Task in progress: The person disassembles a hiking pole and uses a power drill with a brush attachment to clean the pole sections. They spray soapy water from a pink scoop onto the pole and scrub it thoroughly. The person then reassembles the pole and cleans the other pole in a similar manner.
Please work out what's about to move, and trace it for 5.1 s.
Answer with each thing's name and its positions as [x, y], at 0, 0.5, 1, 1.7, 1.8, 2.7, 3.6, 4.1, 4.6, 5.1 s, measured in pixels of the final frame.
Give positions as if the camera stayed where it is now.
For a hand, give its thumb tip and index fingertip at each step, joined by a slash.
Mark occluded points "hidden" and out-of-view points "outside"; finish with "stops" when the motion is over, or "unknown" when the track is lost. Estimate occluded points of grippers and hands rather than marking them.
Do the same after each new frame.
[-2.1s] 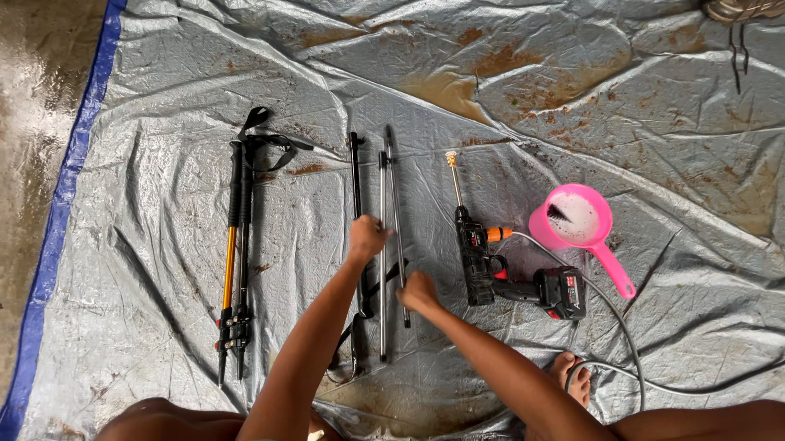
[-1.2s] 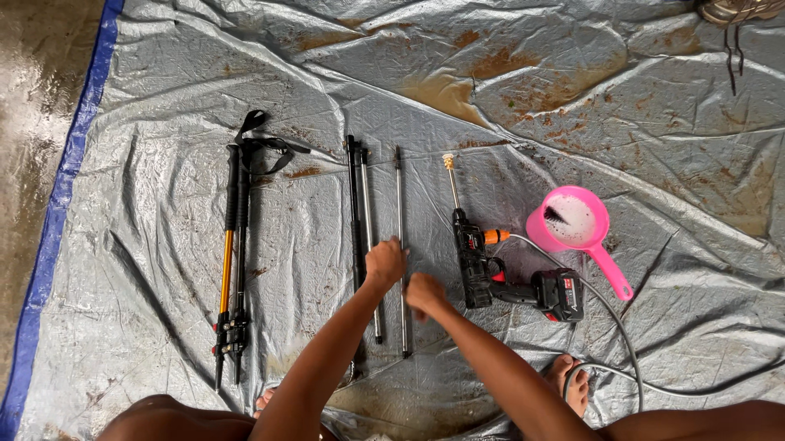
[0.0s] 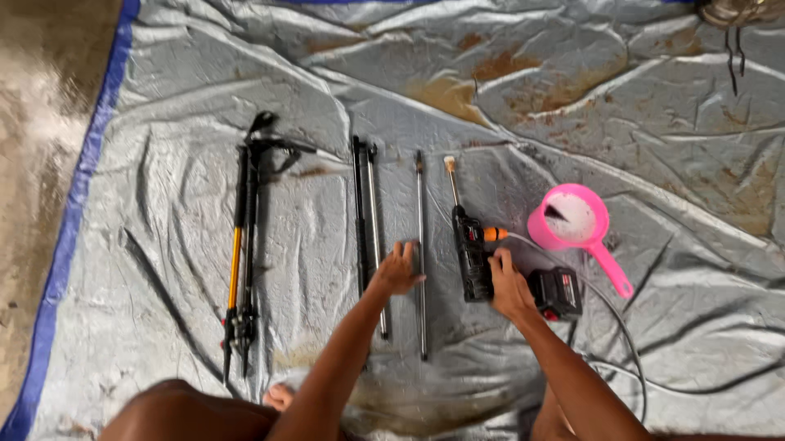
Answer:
black cordless pressure washer gun: [480, 272] [462, 232] [459, 236] [459, 226] [458, 223] [472, 223] stops
thin silver pole section with tip: [422, 255] [423, 250] [422, 247] [422, 245] [420, 242] [417, 241] [419, 238] [422, 224] [420, 185] [419, 168]
left hand: [426, 275]/[415, 250] [430, 267]/[419, 231] [429, 265]/[419, 229] [430, 263]/[419, 231] [427, 260]/[418, 226] [427, 256]/[405, 236] [423, 262]/[416, 244] [429, 271]/[413, 261] [437, 264]/[414, 255] [421, 261]/[416, 241]
right hand: [501, 289]/[491, 258] [458, 241]/[474, 235] [475, 251]/[472, 227] [472, 239]/[471, 217] [470, 237]/[471, 216] [475, 237]/[483, 228] [478, 237]/[479, 225] [481, 237]/[487, 228] stops

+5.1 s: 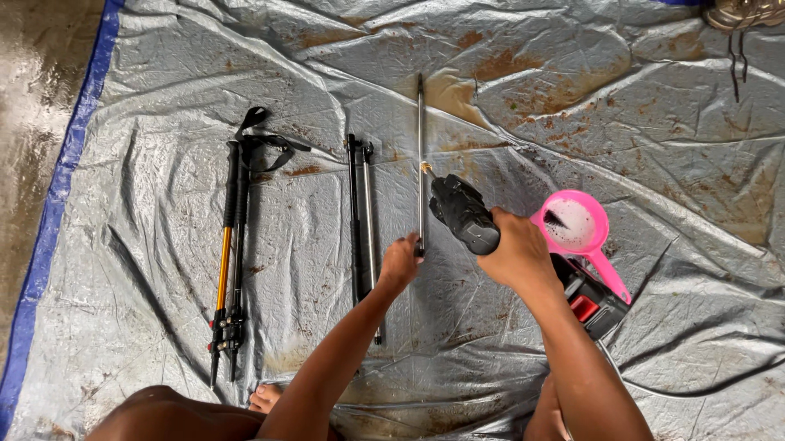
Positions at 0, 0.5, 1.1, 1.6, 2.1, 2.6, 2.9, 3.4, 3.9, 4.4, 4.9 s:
black cordless pressure washer gun: [477, 232] [477, 233] [479, 239] [481, 241] [483, 230] [486, 226] [484, 225] [483, 221] stops
thin silver pole section with tip: [421, 167] [417, 158] [419, 150] [419, 154] [422, 193] [423, 226] [419, 229] [420, 246] [395, 213] [406, 227] [428, 226]
left hand: [420, 262]/[416, 241] [420, 255]/[420, 226] [418, 255]/[419, 222] [428, 244]/[415, 241] [429, 278]/[416, 276] [423, 286]/[412, 284] [426, 264]/[412, 256] [422, 238]/[428, 237] [409, 224]/[417, 227] [420, 239]/[401, 217] [430, 255]/[415, 248]
right hand: [480, 246]/[489, 237] [480, 248]/[489, 239] [483, 256]/[491, 248] [482, 261]/[490, 251] [482, 246]/[493, 236] [489, 241]/[495, 229] [489, 242]/[494, 229] [490, 240]/[492, 229] [492, 233]/[493, 225] [486, 238]/[492, 228] [498, 235]/[498, 223]

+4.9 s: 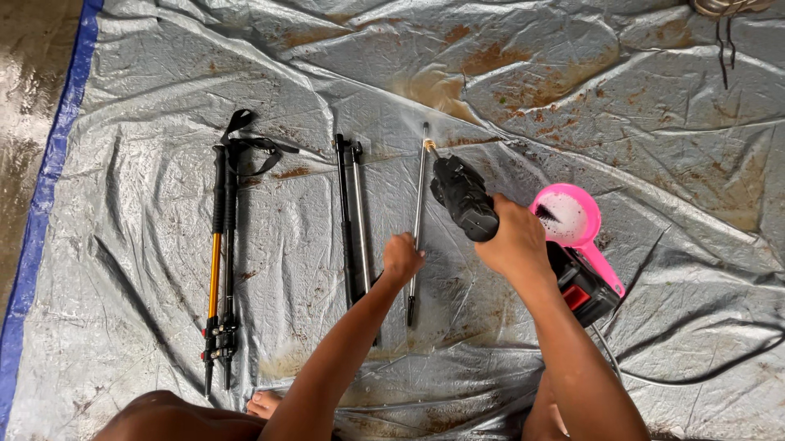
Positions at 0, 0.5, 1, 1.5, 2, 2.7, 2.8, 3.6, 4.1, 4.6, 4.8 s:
thin silver pole section with tip: [418, 225] [410, 217] [410, 214] [410, 212] [412, 209] [407, 190] [408, 190] [410, 167] stops
silver pole section with black clamp: [364, 241] [364, 241] [364, 241] [364, 241] [364, 241] [364, 241] [364, 241] [362, 238] [384, 236] [385, 225] [388, 226]
left hand: [423, 253]/[408, 247] [417, 253]/[401, 254] [421, 260]/[407, 256] [420, 254]/[405, 252] [428, 261]/[404, 249] [421, 244]/[400, 238] [418, 262]/[400, 250] [387, 234]/[366, 216] [400, 257]/[378, 243] [398, 255]/[381, 241] [408, 260]/[385, 245]
right hand: [488, 232]/[489, 220] [485, 237]/[487, 225] [487, 237]/[487, 225] [483, 239]/[484, 228] [481, 239]/[486, 228] [482, 242]/[487, 233] [482, 242]/[488, 234] [475, 250]/[476, 240] [467, 243]/[477, 239] [467, 244]/[475, 233] [469, 242]/[477, 232]

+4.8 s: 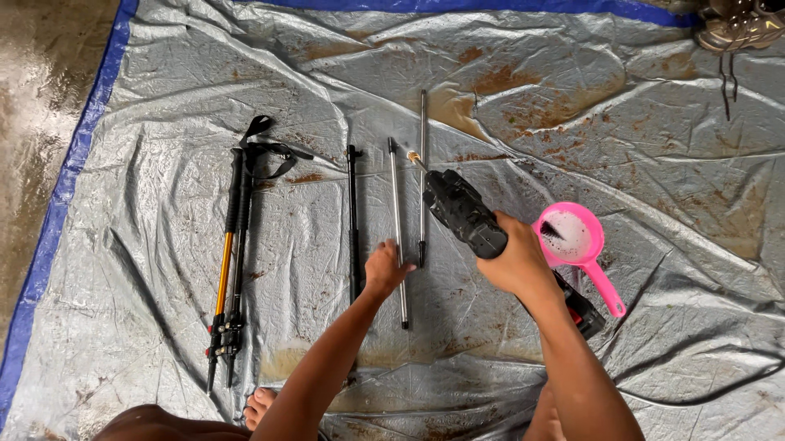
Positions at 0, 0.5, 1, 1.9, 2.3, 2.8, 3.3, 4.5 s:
black cordless pressure washer gun: [482, 234] [483, 231] [486, 233] [479, 242] [479, 253] [482, 256] [482, 241] [485, 233]
silver pole section with black clamp: [399, 234] [404, 224] [407, 205] [405, 165] [406, 155] [404, 152] [405, 179] [406, 238]
left hand: [415, 269]/[393, 253] [409, 261]/[398, 248] [416, 268]/[398, 253] [407, 250]/[400, 222] [405, 245]/[402, 214] [406, 233]/[400, 225] [412, 266]/[398, 257] [413, 242]/[410, 238]
right hand: [479, 252]/[486, 243] [481, 247]/[488, 239] [486, 247]/[492, 240] [482, 259]/[487, 253] [481, 271]/[485, 265] [488, 279]/[492, 268] [486, 256]/[492, 248] [483, 252]/[491, 245]

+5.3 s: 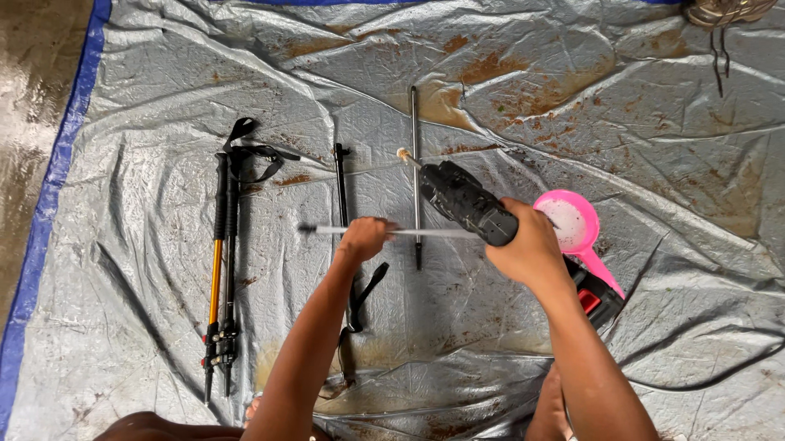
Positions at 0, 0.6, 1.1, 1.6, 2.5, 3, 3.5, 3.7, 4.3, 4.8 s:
black cordless pressure washer gun: [489, 220] [477, 227] [474, 226] [475, 232] [476, 227] [475, 228] [485, 232] [484, 231] [481, 218] [476, 217]
silver pole section with black clamp: [399, 232] [396, 228] [400, 230] [399, 227] [395, 211] [401, 194] [399, 167] stops
black pole handle section with strap: [346, 252] [346, 252] [346, 252] [346, 252] [346, 252] [346, 252] [346, 252] [346, 252] [371, 216] [382, 217]
left hand: [393, 242]/[386, 237] [406, 242]/[391, 219] [413, 247]/[395, 222] [410, 240]/[395, 219] [414, 267]/[384, 217] [423, 258]/[396, 213] [413, 255]/[404, 220] [412, 247]/[405, 214] [387, 252]/[360, 216] [394, 256]/[379, 234]
right hand: [489, 239]/[494, 231] [478, 245]/[486, 234] [475, 244]/[482, 235] [477, 249]/[483, 243] [478, 245]/[483, 237] [477, 243]/[481, 238] [490, 247]/[490, 243] [488, 251]/[490, 248] [484, 233]/[485, 230] [486, 235]/[480, 228]

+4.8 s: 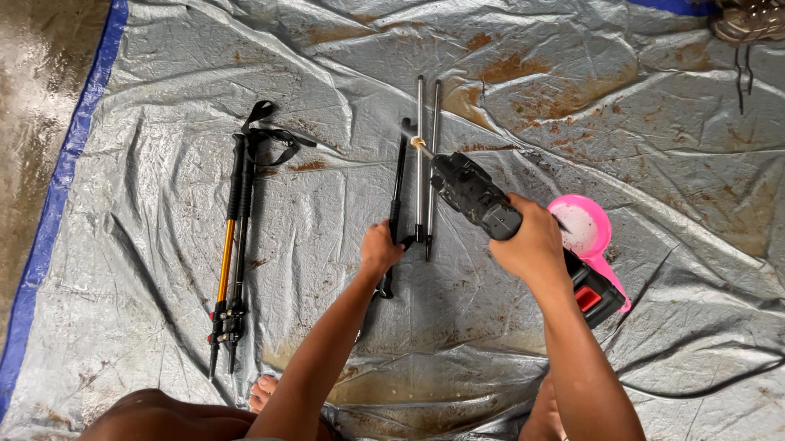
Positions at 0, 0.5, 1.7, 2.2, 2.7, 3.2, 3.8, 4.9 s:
black cordless pressure washer gun: [494, 214] [496, 221] [494, 228] [495, 230] [517, 215] [497, 229] [502, 239] [502, 222]
black pole handle section with strap: [395, 209] [400, 192] [400, 220] [395, 242] [365, 225] [395, 221] [396, 204] [393, 223]
left hand: [403, 248]/[389, 227] [402, 243]/[389, 224] [411, 261]/[406, 230] [398, 232]/[403, 230] [372, 236]/[366, 223] [403, 231]/[393, 221] [396, 224]/[396, 218] [389, 247]/[385, 244]
right hand: [503, 233]/[497, 225] [497, 237]/[498, 226] [496, 243]/[499, 234] [497, 245]/[499, 236] [527, 240]/[520, 223] [505, 249]/[503, 233] [503, 255]/[502, 237] [519, 243]/[512, 224]

